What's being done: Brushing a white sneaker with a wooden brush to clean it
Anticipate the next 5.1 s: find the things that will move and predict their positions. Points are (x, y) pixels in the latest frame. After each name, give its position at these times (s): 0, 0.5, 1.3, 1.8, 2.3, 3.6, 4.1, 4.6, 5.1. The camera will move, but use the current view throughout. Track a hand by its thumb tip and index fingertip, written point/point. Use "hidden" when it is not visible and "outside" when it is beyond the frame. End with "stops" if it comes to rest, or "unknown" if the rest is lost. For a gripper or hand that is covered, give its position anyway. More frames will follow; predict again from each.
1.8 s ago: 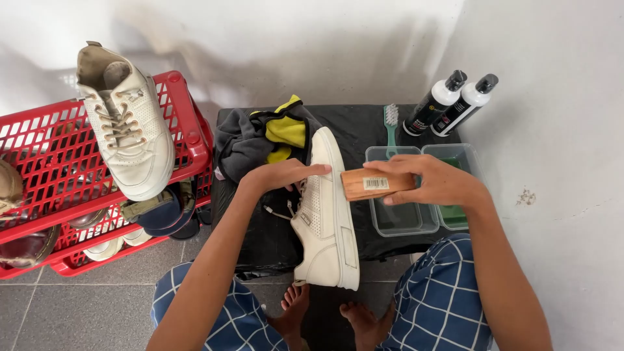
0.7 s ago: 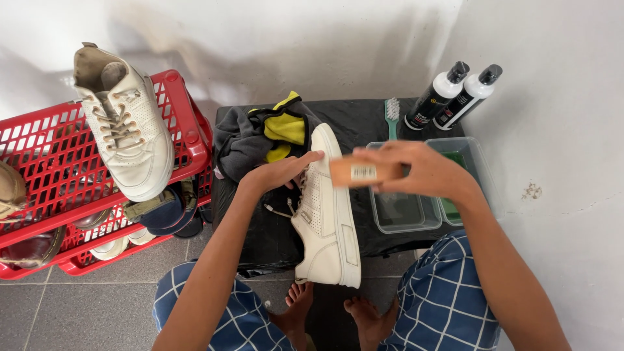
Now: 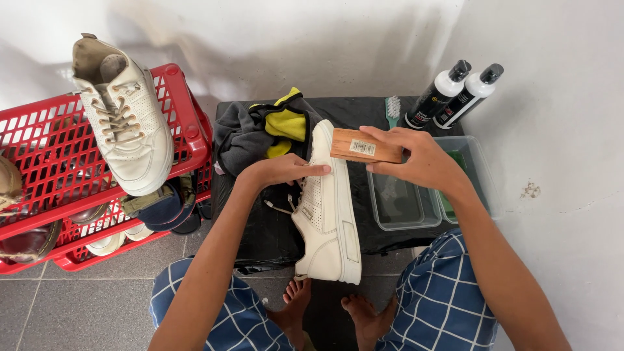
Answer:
wooden brush with barcode sticker: (367, 147) (365, 148) (366, 160) (372, 172) (369, 145) (368, 167) (368, 161) (367, 193) (371, 219)
left hand: (327, 171)/(311, 173) (327, 180)/(316, 176) (319, 179)/(318, 179) (322, 178)/(314, 173) (318, 178)/(312, 172) (323, 190)/(320, 175) stops
right hand: (372, 168)/(365, 129) (371, 168)/(364, 129) (371, 179)/(361, 139) (383, 194)/(365, 155) (376, 169)/(366, 128) (380, 189)/(362, 148) (378, 183)/(362, 143) (386, 215)/(356, 176) (394, 238)/(360, 201)

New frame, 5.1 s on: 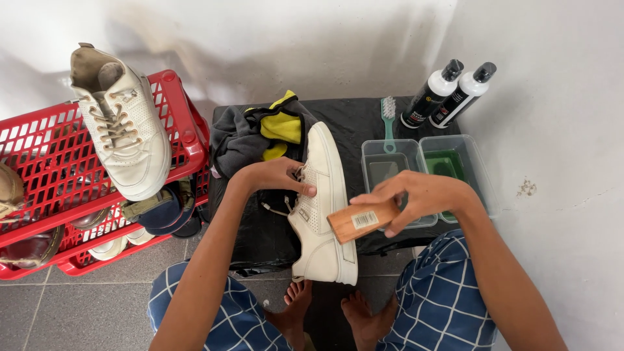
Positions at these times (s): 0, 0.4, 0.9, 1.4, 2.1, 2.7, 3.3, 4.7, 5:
wooden brush with barcode sticker: (365, 218) (361, 217) (362, 206) (360, 229) (357, 187) (352, 190) (363, 165) (367, 176) (365, 172)
left hand: (321, 192)/(316, 174) (315, 191)/(310, 174) (316, 192)/(311, 175) (316, 192)/(310, 175) (317, 192)/(314, 176) (320, 188)/(316, 170) (316, 179)/(312, 174) (321, 175)/(298, 192) (322, 173)/(297, 191)
right hand: (388, 237)/(354, 201) (381, 238)/(351, 202) (385, 219)/(356, 188) (382, 239)/(347, 210) (374, 208)/(354, 171) (362, 209)/(346, 170) (373, 188)/(365, 147) (376, 206)/(366, 165) (374, 198)/(367, 171)

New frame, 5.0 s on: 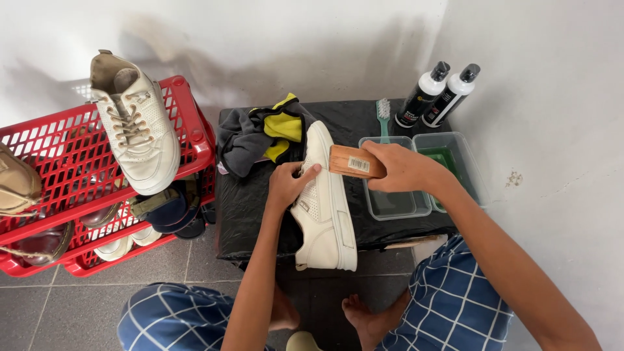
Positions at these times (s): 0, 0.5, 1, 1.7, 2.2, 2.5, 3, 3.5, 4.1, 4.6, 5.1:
wooden brush with barcode sticker: (360, 163) (353, 164) (353, 166) (350, 149) (356, 154) (356, 152) (353, 160) (350, 170) (355, 169) (354, 171) (351, 164)
left hand: (320, 166)/(297, 183) (322, 168)/(297, 183) (322, 169)/(297, 183) (322, 167)/(297, 181) (317, 161)/(299, 179) (315, 164)/(307, 180) (312, 174)/(308, 178) (314, 172)/(310, 180) (315, 170)/(304, 182) (320, 167)/(297, 180) (316, 170)/(306, 182)
right hand: (369, 186)/(362, 162) (360, 186)/(350, 148) (356, 190)/(351, 154) (352, 169)/(340, 130) (359, 173)/(344, 144) (358, 169)/(345, 139) (356, 178)/(343, 153) (355, 189)/(341, 160) (363, 189)/(347, 159) (362, 192)/(346, 163) (357, 181)/(343, 153)

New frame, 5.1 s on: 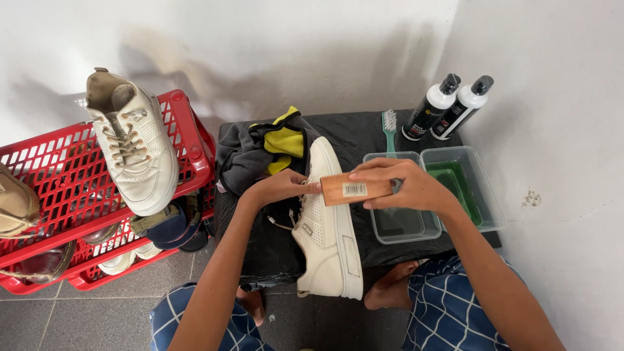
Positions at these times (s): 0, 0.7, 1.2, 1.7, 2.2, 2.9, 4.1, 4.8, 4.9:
wooden brush with barcode sticker: (357, 187) (360, 179) (364, 209) (364, 191) (361, 170) (360, 174) (360, 159) (361, 173) (361, 171)
right hand: (363, 205)/(348, 175) (368, 198)/(354, 168) (381, 223)/(356, 195) (375, 208)/(359, 180) (367, 192)/(359, 163) (369, 195)/(360, 166) (373, 179)/(364, 152) (375, 195)/(365, 167) (373, 194)/(363, 167)

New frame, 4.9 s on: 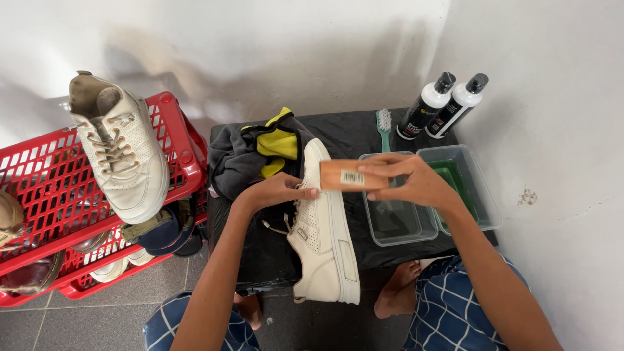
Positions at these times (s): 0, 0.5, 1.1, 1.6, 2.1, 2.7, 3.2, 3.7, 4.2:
wooden brush with barcode sticker: (355, 175) (358, 191) (359, 167) (357, 200) (357, 207) (357, 204) (359, 209) (358, 193) (356, 195)
right hand: (368, 198)/(357, 171) (375, 212)/(361, 183) (373, 190)/(361, 165) (374, 216)/(358, 195) (376, 220)/(360, 200) (376, 218)/(361, 199) (378, 222)/(362, 200) (376, 208)/(363, 182) (367, 218)/(356, 174)

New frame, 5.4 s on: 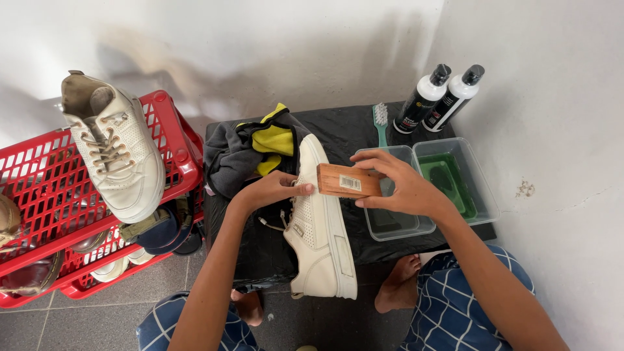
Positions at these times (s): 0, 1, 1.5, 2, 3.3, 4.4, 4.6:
wooden brush with barcode sticker: (351, 181) (354, 196) (353, 188) (360, 209) (361, 180) (358, 178) (359, 198)
right hand: (356, 207)/(351, 169) (367, 214)/(347, 177) (361, 208)/(347, 167) (376, 226)/(350, 193) (372, 198)/(357, 162) (369, 196)/(358, 160) (374, 212)/(355, 177)

